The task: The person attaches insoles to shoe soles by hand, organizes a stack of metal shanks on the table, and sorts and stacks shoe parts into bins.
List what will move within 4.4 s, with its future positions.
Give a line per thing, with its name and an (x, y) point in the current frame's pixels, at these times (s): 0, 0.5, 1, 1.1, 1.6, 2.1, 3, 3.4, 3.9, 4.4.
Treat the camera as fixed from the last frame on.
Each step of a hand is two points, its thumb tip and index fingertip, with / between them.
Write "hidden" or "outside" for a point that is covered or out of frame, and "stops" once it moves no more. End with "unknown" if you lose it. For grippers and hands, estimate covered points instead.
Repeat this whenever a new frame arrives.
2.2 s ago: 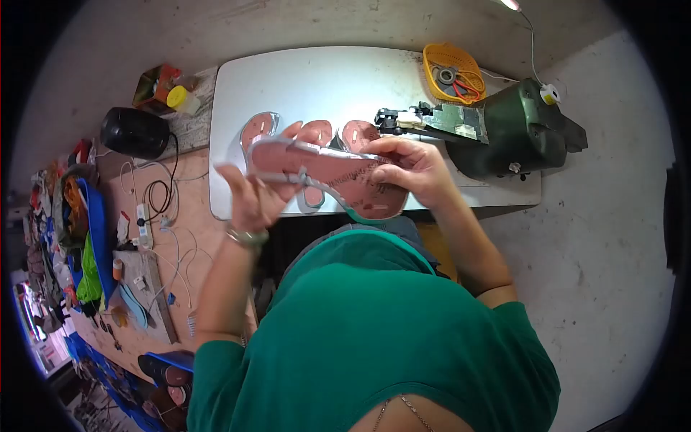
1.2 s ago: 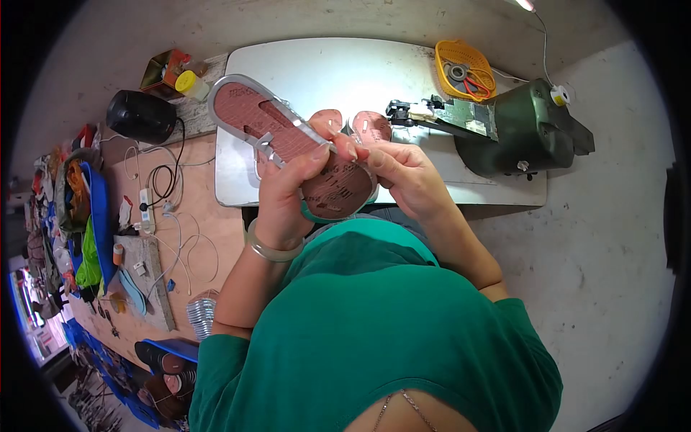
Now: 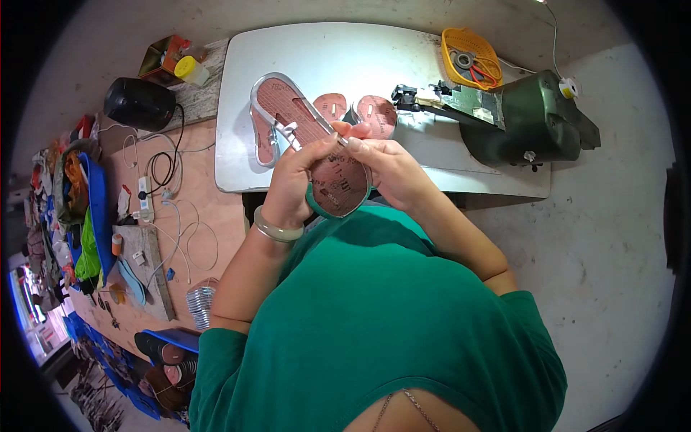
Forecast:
pink insole with silver trim: (316, 146) (316, 149) (336, 167) (324, 183) (263, 114) (267, 119) stops
pink insole with silver trim: (329, 109) (329, 109) (329, 109) (329, 109) (329, 109) (324, 113) (316, 113) (322, 113) (343, 91) (388, 89)
left hand: (327, 138)/(344, 130) (321, 131)/(340, 119) (291, 164)/(248, 139) (317, 192)/(307, 145) (274, 124)/(247, 121) (337, 144)/(308, 127) (322, 140)/(301, 130) (322, 137)/(302, 126) (337, 131)/(315, 118) (376, 152)/(354, 110)
right hand: (355, 138)/(334, 154) (351, 145)/(339, 150) (350, 149)/(351, 157) (331, 173)/(335, 169) (493, 405)/(509, 417) (501, 393)/(521, 421) (499, 414)/outside (498, 396)/(516, 414) (468, 130)/(436, 110) (389, 122)/(381, 109)

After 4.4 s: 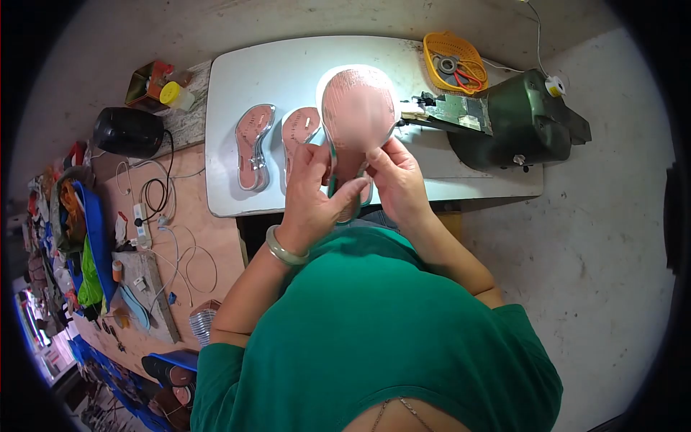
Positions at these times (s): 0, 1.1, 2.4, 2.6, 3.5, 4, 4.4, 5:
pink insole with silver trim: (354, 138) (379, 143) (422, 105) (421, 103) (405, 94) (396, 104) (401, 116) (407, 118)
left hand: (359, 179)/(334, 138) (340, 139)/(373, 147) (409, 111)/(405, 100) (407, 107)/(405, 100) (396, 98)/(400, 94) (384, 101)/(385, 92) (393, 110)/(388, 96) (405, 105)/(391, 95)
right hand: (370, 148)/(362, 134) (387, 156)/(376, 145) (411, 140)/(395, 147) (410, 136)/(393, 143) (415, 115)/(405, 126) (412, 109)/(404, 123) (413, 116)/(407, 128) (409, 135)/(399, 138)

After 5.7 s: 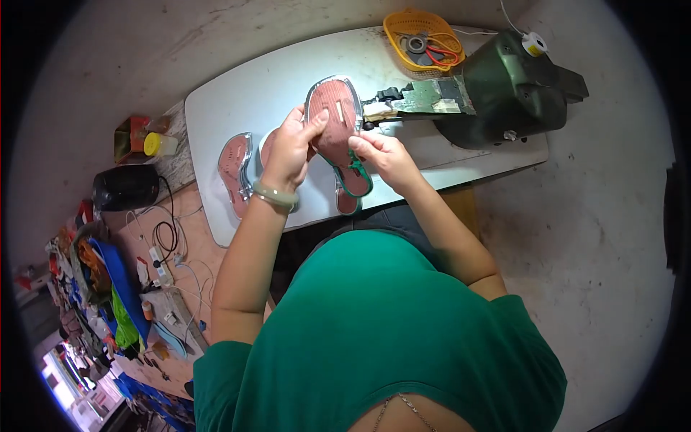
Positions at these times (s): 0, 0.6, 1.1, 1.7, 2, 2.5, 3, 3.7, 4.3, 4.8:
pink insole with silver trim: (339, 132) (311, 187) (227, 177) stops
pink insole with silver trim: (269, 151) (269, 151) (269, 151) (279, 166) (278, 168) (282, 166) (291, 175) (316, 165) (359, 177) (363, 131)
left hand: (324, 113)/(328, 110) (305, 210)/(289, 184) (242, 189)/(210, 185) (292, 182)/(266, 176) (288, 184)/(265, 181) (289, 189)/(266, 182) (243, 186)/(237, 164) (251, 181)/(303, 159) (353, 146)/(351, 155) (356, 120)/(354, 94)
right hand: (350, 143)/(343, 148) (325, 200)/(315, 183) (316, 208)/(309, 202) (321, 213)/(314, 209) (301, 197)/(298, 193) (285, 181)/(293, 171) (281, 176)/(271, 162) (312, 199)/(303, 172) (408, 158)/(387, 157) (365, 157)/(358, 167)

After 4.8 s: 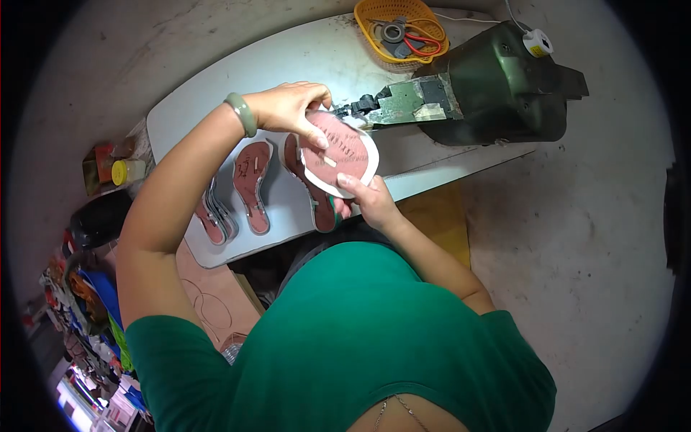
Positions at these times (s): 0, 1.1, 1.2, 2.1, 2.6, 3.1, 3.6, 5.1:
pink insole with silver trim: (335, 149) (320, 126) (320, 127) (332, 152) (341, 147) (342, 143) (297, 200) (195, 205)
left hand: (324, 141)/(322, 107) (323, 116)/(332, 105) (321, 119)/(330, 107) (329, 136)/(320, 117) (334, 129)/(316, 115) (328, 112)/(308, 113) (269, 160)/(274, 147) (211, 203)/(171, 198)
right hand: (338, 184)/(332, 194) (352, 131)/(342, 151) (354, 130)/(345, 150) (357, 144)/(354, 154) (356, 165)/(349, 161) (359, 153)/(351, 152) (313, 159)/(301, 179) (287, 242)/(281, 237)

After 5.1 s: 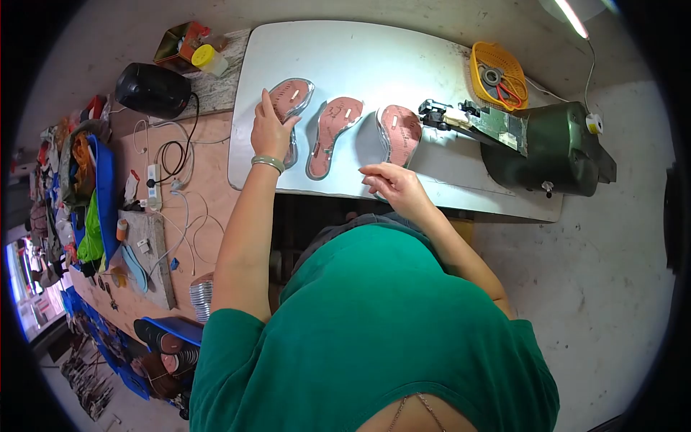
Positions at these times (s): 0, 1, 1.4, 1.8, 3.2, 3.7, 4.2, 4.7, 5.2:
pink insole with silver trim: (329, 134) (355, 166) (381, 214) (397, 198) (439, 130) (434, 112) (424, 110) (419, 115) (427, 128)
left hand: (299, 119)/(263, 92) (339, 170)/(341, 167) (378, 189)/(376, 203) (412, 166)/(408, 182) (456, 119)/(454, 104) (453, 101)/(452, 97) (445, 102)/(446, 98) (436, 102)/(433, 90) (444, 111)/(437, 97)
right hand: (370, 179)/(364, 173) (402, 128)/(408, 101) (402, 188)/(396, 177) (424, 172)/(424, 168) (449, 141)/(431, 145) (454, 123)/(435, 131) (462, 125)/(451, 137) (465, 116)/(457, 133) (455, 135)/(445, 141)

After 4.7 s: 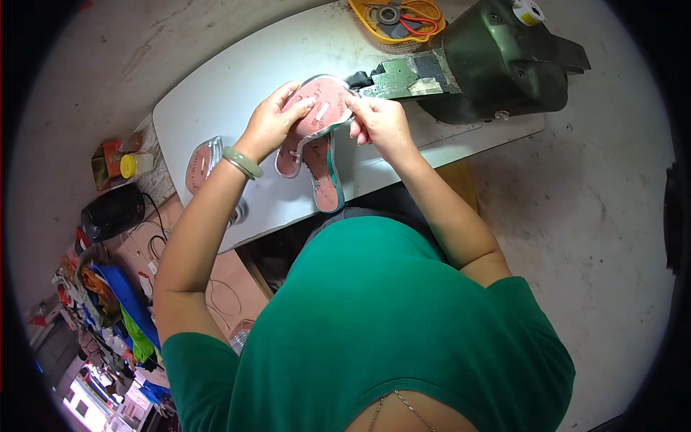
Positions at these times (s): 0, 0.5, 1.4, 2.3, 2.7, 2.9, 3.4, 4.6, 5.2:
pink insole with silver trim: (311, 119) (327, 125) (310, 129) (205, 175) (204, 181) stops
pink insole with silver trim: (322, 171) (322, 171) (322, 171) (322, 171) (322, 171) (308, 168) (308, 166) (252, 213) (307, 155)
left hand: (310, 103)/(307, 87) (324, 108)/(314, 93) (296, 110)/(282, 106) (213, 188)/(175, 186) (213, 186)/(178, 192) (310, 177)/(296, 169) (315, 180)/(306, 177) (227, 201)/(279, 189) (289, 133)/(304, 144)
right hand: (348, 99)/(350, 123) (349, 126)/(345, 136) (313, 138)/(309, 138) (329, 196)/(326, 192) (329, 172)/(331, 163) (326, 162)/(334, 153) (318, 163)/(331, 155) (292, 211)/(285, 180) (370, 135)/(347, 128)

